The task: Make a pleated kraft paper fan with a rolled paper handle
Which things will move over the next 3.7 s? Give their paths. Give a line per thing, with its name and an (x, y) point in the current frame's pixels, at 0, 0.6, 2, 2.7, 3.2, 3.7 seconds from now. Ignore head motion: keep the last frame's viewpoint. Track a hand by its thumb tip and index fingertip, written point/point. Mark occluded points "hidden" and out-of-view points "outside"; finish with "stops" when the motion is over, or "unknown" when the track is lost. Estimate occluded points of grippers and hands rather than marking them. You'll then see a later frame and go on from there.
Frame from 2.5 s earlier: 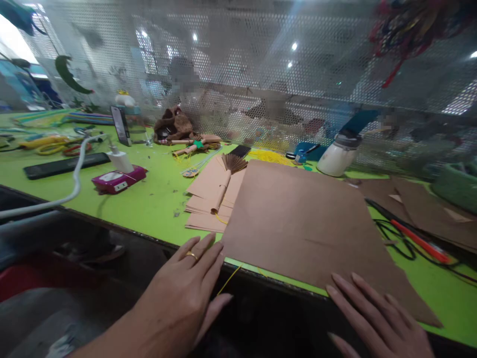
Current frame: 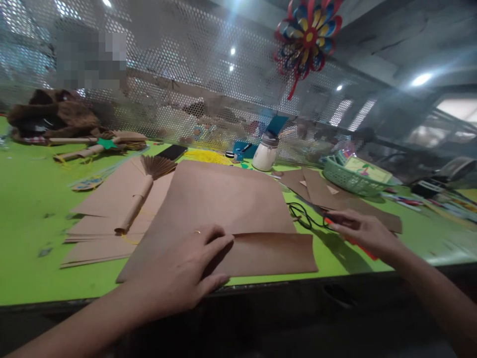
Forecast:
orange and black utility knife: (349, 235) (353, 280) (356, 294) (361, 301) (366, 311) (366, 313)
left hand: (224, 274)/(236, 242) (236, 258)/(234, 251) (295, 272)/(297, 271) (290, 270)/(298, 265) stops
right hand: (330, 222)/(325, 214) (352, 287)/(331, 271) (358, 302)/(335, 280) (363, 313)/(340, 287) (365, 320)/(343, 291) (369, 326)/(347, 294)

